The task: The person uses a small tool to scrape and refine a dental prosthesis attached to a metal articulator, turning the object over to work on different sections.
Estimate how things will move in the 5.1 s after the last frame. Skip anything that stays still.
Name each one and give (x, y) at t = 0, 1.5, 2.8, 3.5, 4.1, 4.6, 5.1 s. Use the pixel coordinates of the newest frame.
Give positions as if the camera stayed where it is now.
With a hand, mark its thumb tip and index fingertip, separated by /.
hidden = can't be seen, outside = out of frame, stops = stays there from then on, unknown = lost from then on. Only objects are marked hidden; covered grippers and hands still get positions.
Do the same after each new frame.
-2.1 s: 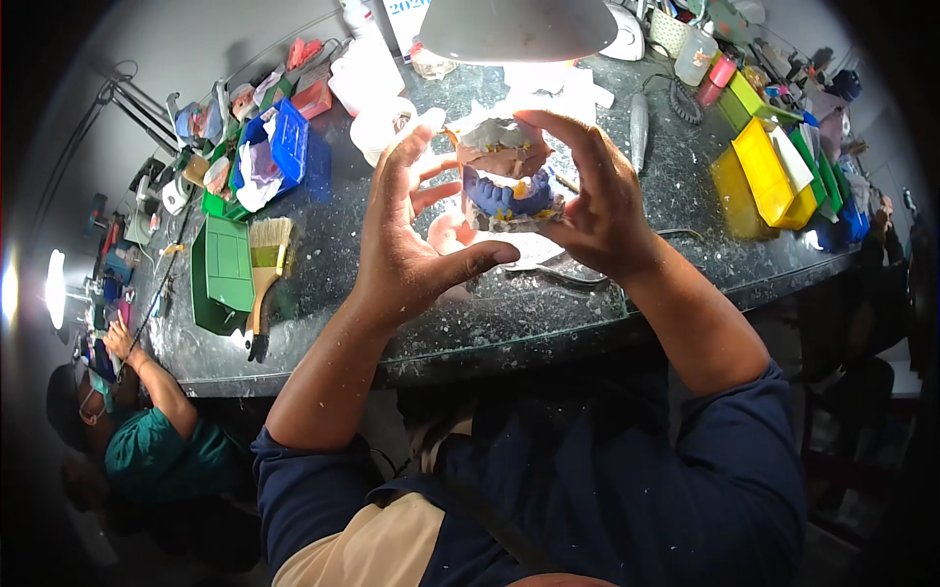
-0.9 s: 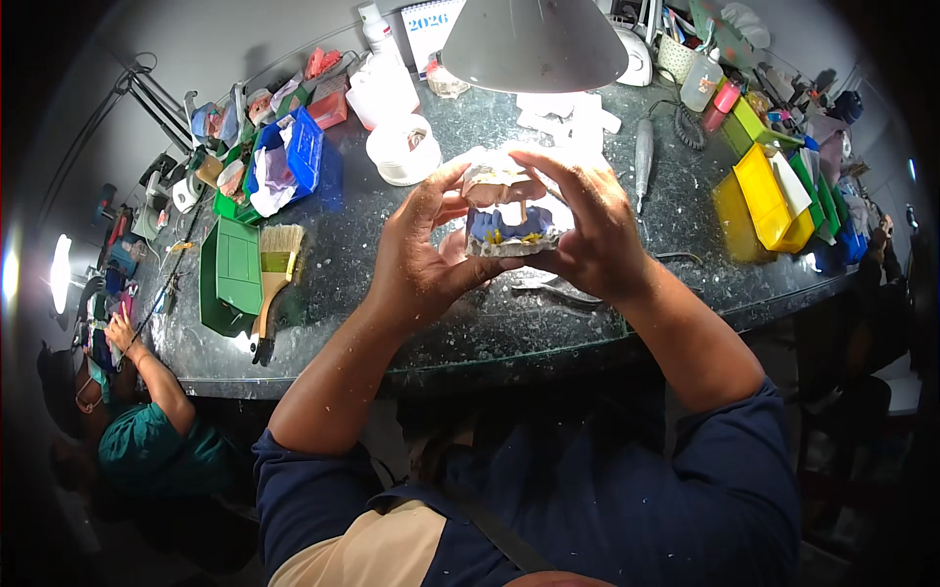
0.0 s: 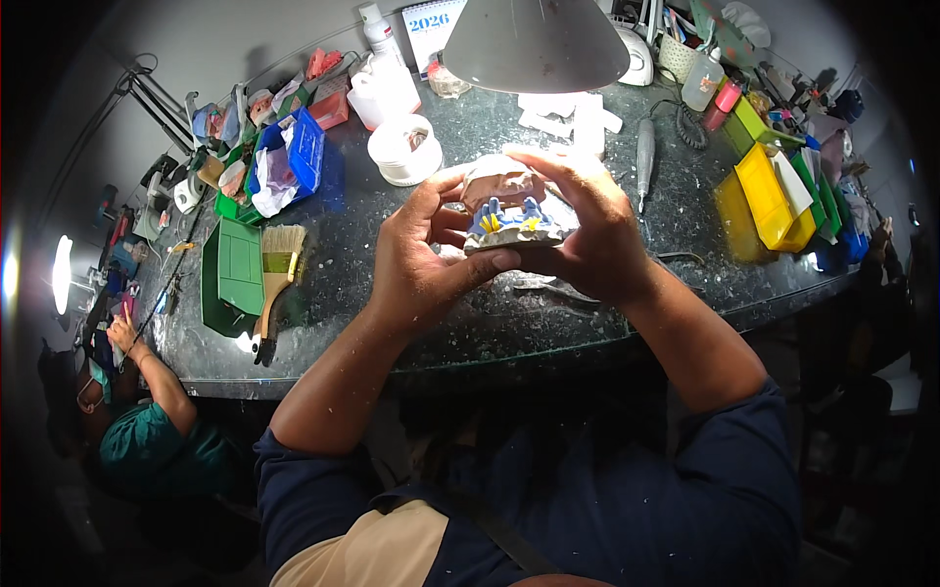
dental casts on metal articulator: (511, 205) (526, 181) (521, 201) (508, 204) (504, 204) stops
left hand: (513, 258)/(468, 171) (524, 260)/(458, 148) (530, 256)/(498, 166) (527, 255)/(497, 163) (482, 245)/(509, 179) (500, 246)/(490, 171) (506, 250)/(467, 169)
right hand: (497, 257)/(517, 149) (520, 212)/(546, 127) (516, 225)/(535, 142) (509, 234)/(522, 135) (507, 247)/(522, 143) (504, 255)/(524, 143) (507, 244)/(522, 150)

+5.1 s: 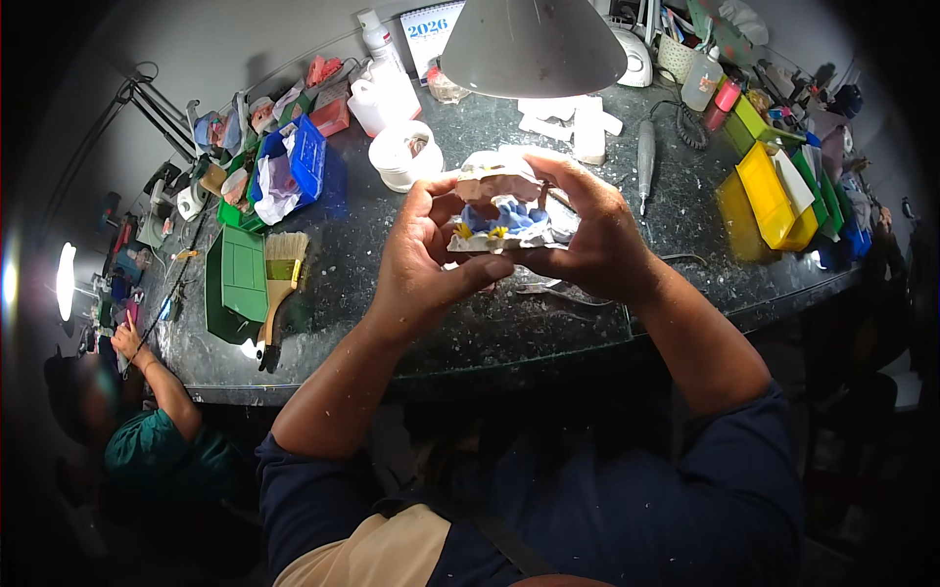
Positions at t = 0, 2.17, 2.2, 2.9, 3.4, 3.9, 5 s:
left hand: (507, 255)/(468, 175) (454, 205)/(465, 158) (454, 204)/(466, 158) (455, 197)/(474, 163) (458, 198)/(472, 164) (514, 263)/(462, 157) (515, 255)/(469, 167)

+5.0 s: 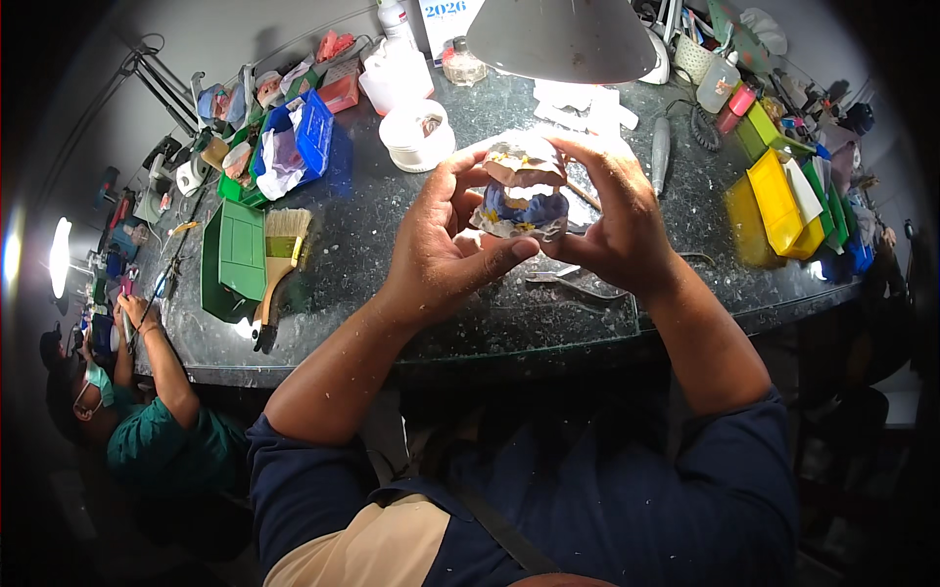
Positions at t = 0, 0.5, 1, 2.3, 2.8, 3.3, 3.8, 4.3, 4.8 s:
dental casts on metal articulator: (523, 186) (525, 191) (526, 191) (524, 191) (526, 197) (532, 184) (479, 173) stops
left hand: (533, 241)/(486, 149) (515, 237)/(507, 156) (513, 237)/(507, 156) (512, 237)/(503, 154) (510, 223)/(500, 180) (532, 247)/(482, 152) (489, 211)/(426, 130) (486, 207)/(441, 131) (487, 209)/(441, 129)
right hand: (532, 245)/(552, 135) (532, 242)/(546, 135) (529, 244)/(545, 136) (530, 245)/(545, 134) (521, 239)/(552, 152) (565, 213)/(537, 153) (528, 219)/(536, 154) (527, 204)/(527, 169) (526, 208)/(527, 173)

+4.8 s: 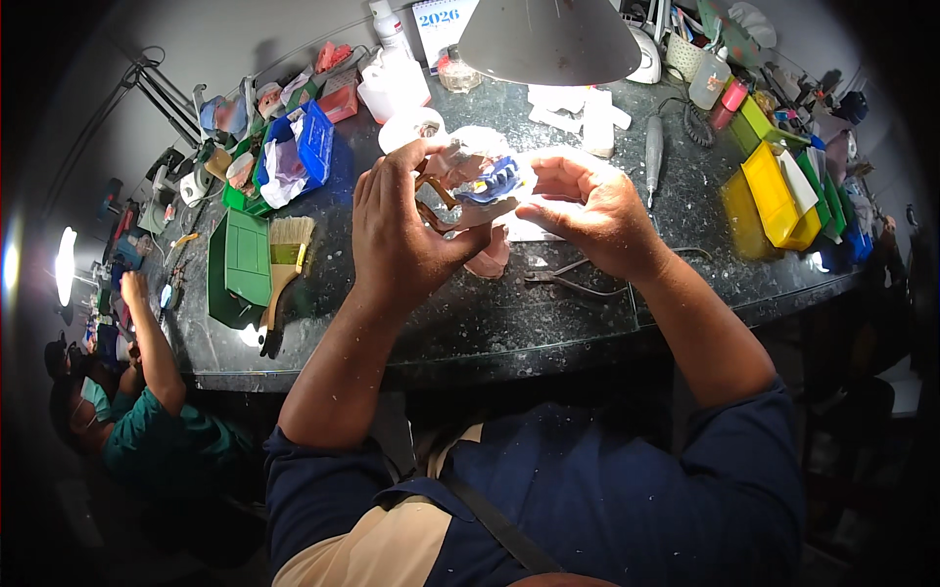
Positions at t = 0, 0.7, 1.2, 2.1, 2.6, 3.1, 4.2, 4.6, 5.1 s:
dental casts on metal articulator: (472, 179) (464, 177) (455, 176) (449, 186) (455, 183) (450, 185) (434, 171) (430, 173) (440, 155)
metal pliers: (570, 277) (570, 277) (573, 281) (577, 214) (555, 205) (539, 209) (519, 190) (521, 182) (564, 199)
left hand: (484, 211)/(437, 136) (481, 209)/(432, 124) (481, 210)/(415, 126) (395, 151)/(450, 137) (421, 152)/(454, 145) (433, 156)/(454, 158) (410, 150)/(433, 149) (401, 149)/(424, 149) (363, 133)/(423, 138)
right hand: (521, 208)/(522, 175) (548, 215)/(553, 170) (595, 290)/(592, 253) (595, 218)/(588, 192) (585, 189)/(567, 159) (576, 191)/(551, 159) (549, 188)/(557, 178) (548, 182)/(555, 168) (581, 210)/(572, 177)

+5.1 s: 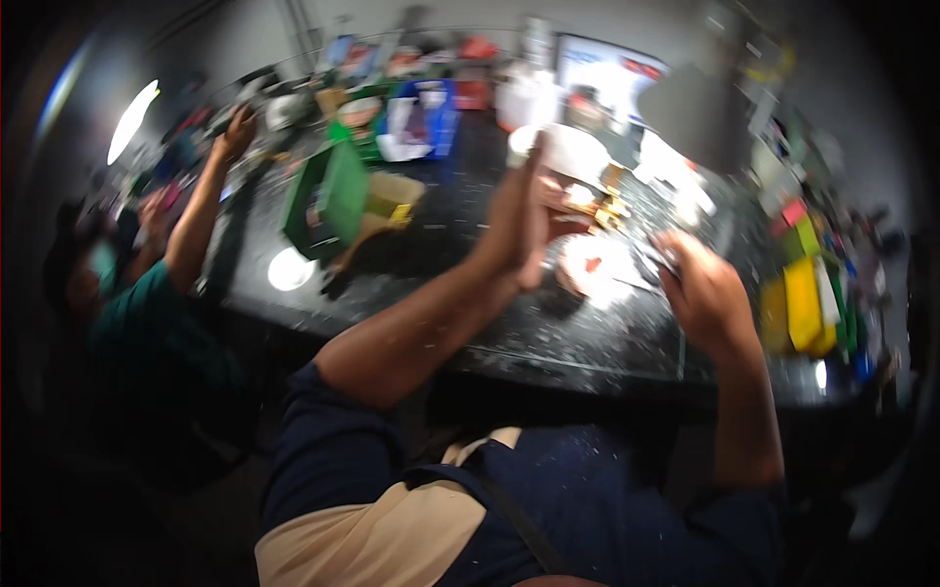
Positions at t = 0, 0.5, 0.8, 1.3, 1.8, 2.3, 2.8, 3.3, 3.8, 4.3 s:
dental casts on metal articulator: (576, 179) (576, 182) (582, 170) (600, 219) (603, 237) (599, 224) (601, 218) (619, 221) (639, 244) (609, 243)
metal pliers: (658, 252) (663, 317) stops
left hand: (527, 133)/(559, 158) (549, 147)/(566, 157) (588, 195)/(555, 134) (596, 261)/(603, 169) (588, 281)/(595, 184) (593, 268)/(598, 178) (599, 261)/(585, 168) (599, 227)/(593, 170) (623, 268)/(614, 191) (615, 283)/(620, 195)
right hand: (662, 266)/(664, 238) (667, 324)/(672, 305) (663, 323)/(666, 306) (638, 279)/(662, 199) (625, 262)/(638, 196) (618, 270)/(626, 205) (622, 254)/(618, 226) (661, 231)/(632, 217) (693, 240)/(653, 220) (647, 254)/(620, 223)

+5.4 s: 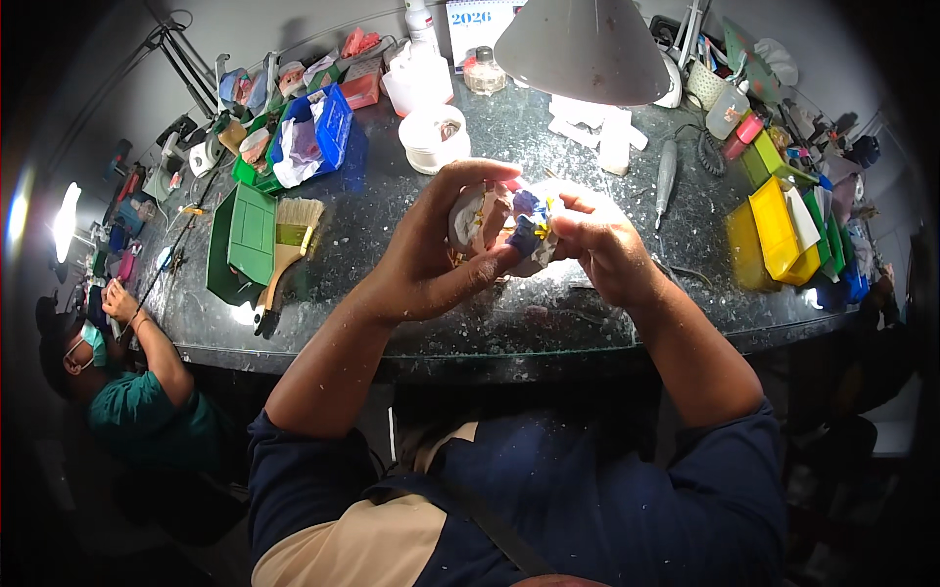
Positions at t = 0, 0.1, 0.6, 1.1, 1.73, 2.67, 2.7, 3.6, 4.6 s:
dental casts on metal articulator: (502, 225) (502, 225) (501, 226) (495, 217) (443, 160) (452, 169) (451, 169) (471, 182) (481, 194)
metal pliers: (593, 288) (593, 288) (593, 288) (593, 288) (593, 288) (619, 274) (619, 272) (587, 197) (569, 222)
left hand: (509, 258)/(506, 167) (512, 256)/(506, 165) (510, 251)/(507, 168) (533, 268)/(488, 156) (400, 135)/(430, 120) (394, 122)/(444, 127) (394, 121)/(444, 127) (410, 129)/(461, 140) (419, 131)/(475, 151)
right hand: (553, 210)/(518, 200) (553, 207)/(517, 199) (555, 208)/(517, 197) (542, 205)/(520, 203) (617, 296)/(614, 257) (635, 283)/(636, 269) (634, 280)/(637, 267) (598, 205)/(599, 187) (560, 226)/(565, 207)

